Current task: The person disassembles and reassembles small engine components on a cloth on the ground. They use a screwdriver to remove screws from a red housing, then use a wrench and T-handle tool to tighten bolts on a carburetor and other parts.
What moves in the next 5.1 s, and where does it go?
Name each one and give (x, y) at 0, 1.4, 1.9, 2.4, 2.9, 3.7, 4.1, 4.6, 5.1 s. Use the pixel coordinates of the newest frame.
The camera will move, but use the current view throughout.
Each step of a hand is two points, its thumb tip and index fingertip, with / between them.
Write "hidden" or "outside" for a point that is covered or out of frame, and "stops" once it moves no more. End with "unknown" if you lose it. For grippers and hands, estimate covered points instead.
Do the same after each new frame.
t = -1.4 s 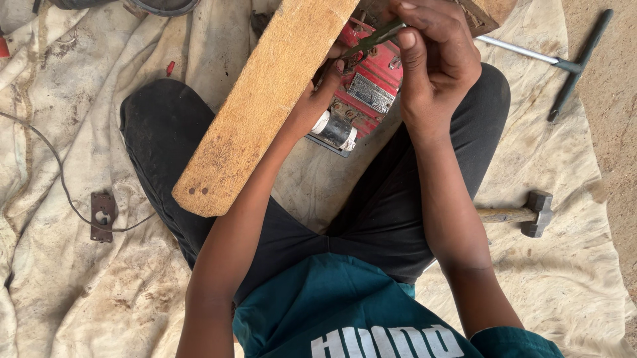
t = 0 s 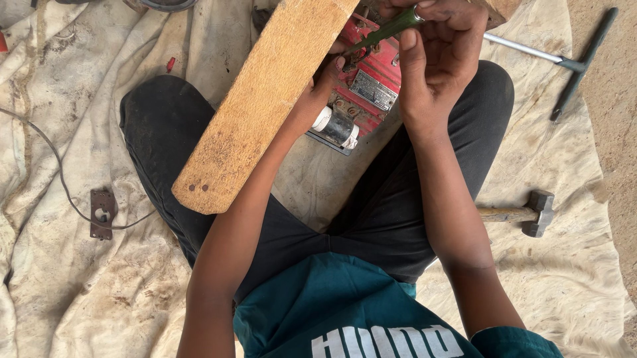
green-handled screwdriver: (383, 33) (389, 42) (388, 46) (385, 62) (386, 50) (383, 27) (388, 21) (548, 174) hidden
red motor housing with capacitor: (360, 87) (358, 89) (351, 86) (346, 84) (352, 86) (344, 82) (347, 82) (7, 324) (7, 324)
left hand: (343, 62)/(345, 53) (345, 62)/(343, 49) (329, 52)/(323, 45) (311, 57)/(308, 49) (349, 76)/(353, 57) (315, 55)/(311, 38) (307, 56)/(318, 54) (439, 160)/(447, 141) (377, 244)/(370, 234)
right hand: (399, 31)/(429, 13) (413, 30)/(439, 18) (407, 30)/(429, 21) (404, 34)/(414, 17) (411, 28)/(433, 16) (392, 31)/(415, 45) (391, 25)/(421, 27) (608, 183)/(625, 167) (537, 135)/(574, 99)

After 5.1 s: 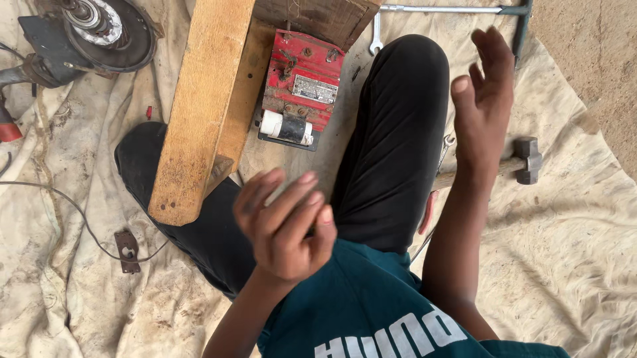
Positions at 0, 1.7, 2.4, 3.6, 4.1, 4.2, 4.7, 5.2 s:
pump assembly with rotor and green hose fitting: (85, 40) (85, 40) (85, 40) (88, 36) (205, 26) (227, 45) (240, 51) (229, 58)
left hand: (316, 207)/(303, 199) outside outside/(83, 18) outside (296, 46)/(282, 43) (311, 64)/(319, 55) outside (170, 31)/(201, 74)
right hand: (452, 84)/(487, 43) outside outside outside unknown

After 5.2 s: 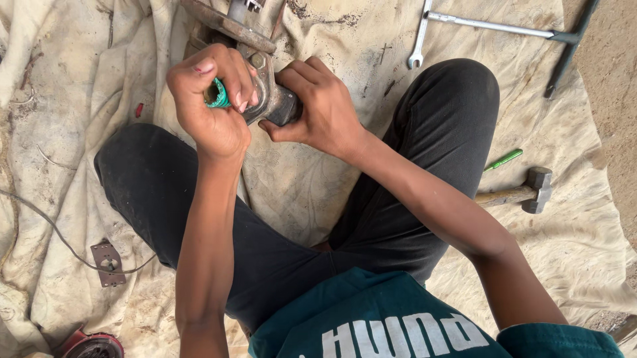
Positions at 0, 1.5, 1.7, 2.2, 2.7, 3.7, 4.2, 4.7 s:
pump assembly with rotor and green hose fitting: (255, 75) (256, 110) (256, 110) (254, 109) (254, 111) (253, 102) stops
large silver open-end wrench: (421, 32) (319, 134) (314, 134) (282, 153) (286, 155) (280, 154) (281, 155) (274, 149)
left hand: (198, 58)/(229, 107) (204, 91)/(232, 81) (198, 80)/(219, 98) (195, 83)/(218, 98) (200, 86)/(220, 97) (202, 78)/(222, 95) (202, 76)/(220, 94) (201, 81)/(222, 95)
right hand: (259, 127)/(277, 82) (333, 157)/(336, 171) (329, 157)/(331, 172) (279, 180)/(272, 174) (279, 160)/(271, 170) (271, 158)/(269, 169) (271, 157)/(267, 169) (263, 148)/(258, 157)

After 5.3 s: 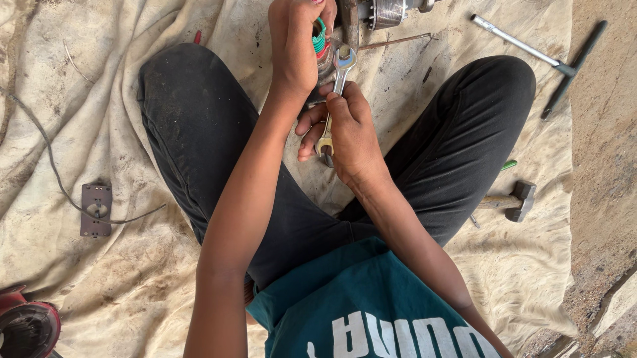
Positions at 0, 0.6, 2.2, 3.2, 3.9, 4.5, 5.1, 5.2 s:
pump assembly with rotor and green hose fitting: (332, 45) (330, 42) (332, 65) (330, 75) (335, 66) outside outside outside
large silver open-end wrench: (334, 101) (336, 102) (360, 98) hidden hidden (474, 36) stops
small open-end wrench: hidden hidden hidden (477, 178) (494, 169) hidden hidden hidden
left hand: outside/(322, 26) outside/(319, 27) outside/(315, 26) outside/(307, 20) outside/(301, 23) outside/(314, 39) outside/(333, 51) outside/(331, 56)
right hand: (334, 93)/(321, 90) (335, 99)/(323, 101) (345, 74)/(334, 106) (521, 134)/(520, 115) (488, 154)/(494, 154) (448, 80)/(460, 81) (451, 109)/(468, 114) (444, 114)/(462, 119)

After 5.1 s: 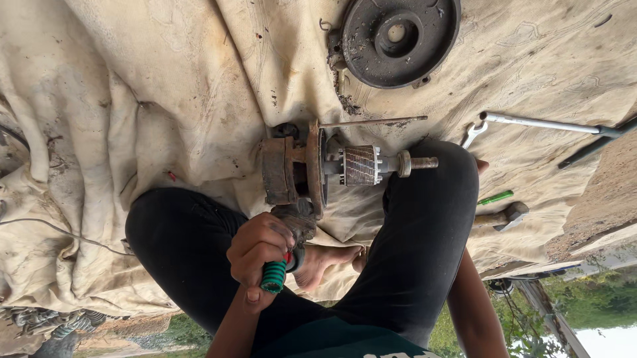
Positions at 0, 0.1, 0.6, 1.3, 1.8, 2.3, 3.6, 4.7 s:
pump assembly with rotor and green hose fitting: (304, 184) (301, 187) (298, 236) (301, 245) (296, 247) (293, 248) (291, 265) (293, 254)
large silver open-end wrench: (472, 136) (472, 136) (472, 136) (472, 136) (472, 136) (472, 136) (455, 165) (316, 208)
small open-end wrench: hidden hidden (451, 188) (357, 247) (316, 241) (302, 241) (348, 210) (348, 210)
left hand: (255, 289)/(283, 259) (253, 289)/(282, 259) (238, 271)/(270, 229) (245, 266)/(271, 227) (251, 262)/(272, 228) (251, 260)/(275, 228) (256, 271)/(274, 245) (261, 257)/(276, 237)
right hand: (435, 177)/(449, 188) (428, 178)/(443, 189) (441, 159)/(454, 177) (360, 243)/(362, 226) (311, 243)/(319, 223) (299, 243)/(314, 229) (437, 206)/(452, 202) (307, 246)/(302, 241)

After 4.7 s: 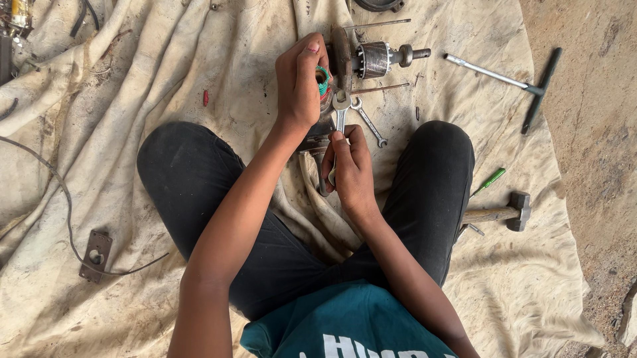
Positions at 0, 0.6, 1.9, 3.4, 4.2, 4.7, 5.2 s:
pump assembly with rotor and green hose fitting: (336, 78) (323, 75) (321, 74) (335, 84) (334, 92) stops
large silver open-end wrench: (338, 131) (338, 129) (338, 137) (346, 139) (344, 149) (350, 144) (355, 141)
left hand: (313, 37)/(317, 68) (324, 108)/(311, 119) (343, 108)/(338, 126) (324, 60)/(332, 81) (339, 60)/(320, 78) (343, 61)/(325, 78) (344, 59)/(327, 77)
right hand: (340, 132)/(332, 142) (335, 132)/(332, 139) (339, 128)/(329, 132) (348, 134)/(343, 134) (345, 153)/(344, 147) (344, 144)/(346, 139) (350, 140)/(354, 135)

